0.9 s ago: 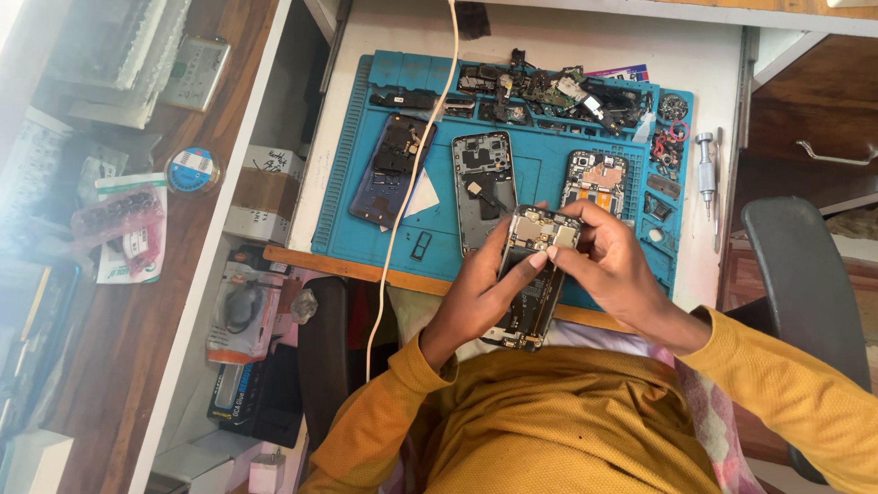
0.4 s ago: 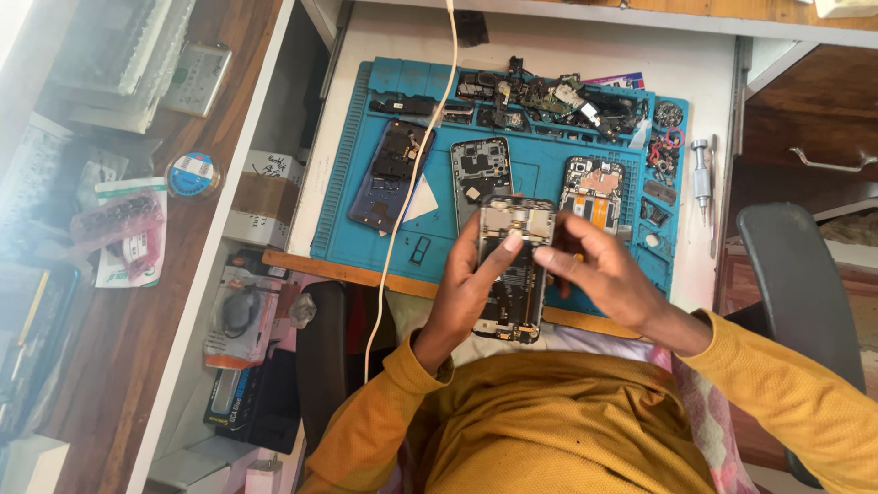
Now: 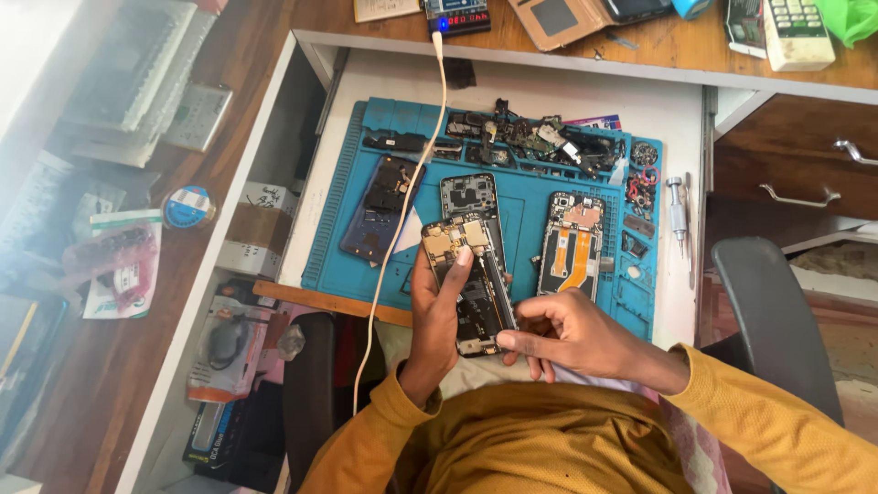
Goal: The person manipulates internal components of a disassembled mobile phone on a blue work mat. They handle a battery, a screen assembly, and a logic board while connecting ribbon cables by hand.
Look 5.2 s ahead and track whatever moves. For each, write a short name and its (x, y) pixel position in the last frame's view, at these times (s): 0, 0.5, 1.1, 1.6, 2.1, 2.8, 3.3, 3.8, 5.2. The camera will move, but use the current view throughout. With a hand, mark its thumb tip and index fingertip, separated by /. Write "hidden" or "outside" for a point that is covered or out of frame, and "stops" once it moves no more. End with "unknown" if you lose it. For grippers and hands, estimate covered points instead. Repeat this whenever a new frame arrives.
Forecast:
opened phone with black battery and logic board: (469, 284) (580, 164) (599, 148) (498, 204) (425, 170) (382, 206) (379, 213) (387, 205) (377, 208)
left hand: (465, 250)/(470, 235) (476, 253)/(460, 231) (508, 299)/(487, 244) (506, 303)/(483, 271) (391, 231)/(387, 213) (347, 217)/(347, 204) (399, 236)/(370, 207) (409, 232)/(368, 187) (395, 228)/(392, 213)
right hand: (507, 340)/(513, 352) (610, 232)/(589, 232) (615, 221)/(592, 222) (532, 239)/(517, 252) (449, 199)/(444, 217) (383, 251)/(377, 257) (400, 263)/(397, 263) (459, 336)/(444, 317) (573, 274)/(575, 228)

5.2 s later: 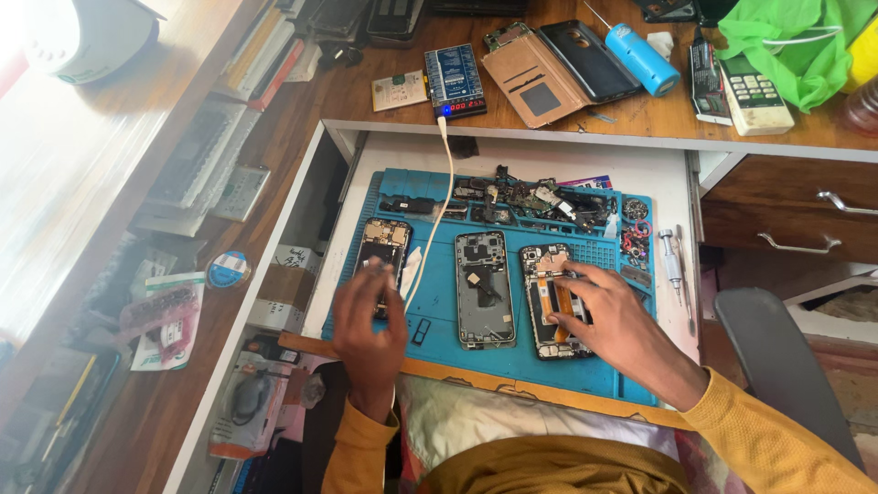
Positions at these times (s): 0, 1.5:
phone assembly with orange ribbon cables: (554, 301) (534, 283)
left hand: (391, 282)/(389, 269) (517, 306)/(542, 336)
right hand: (554, 321)/(553, 280) (527, 325)/(502, 312)

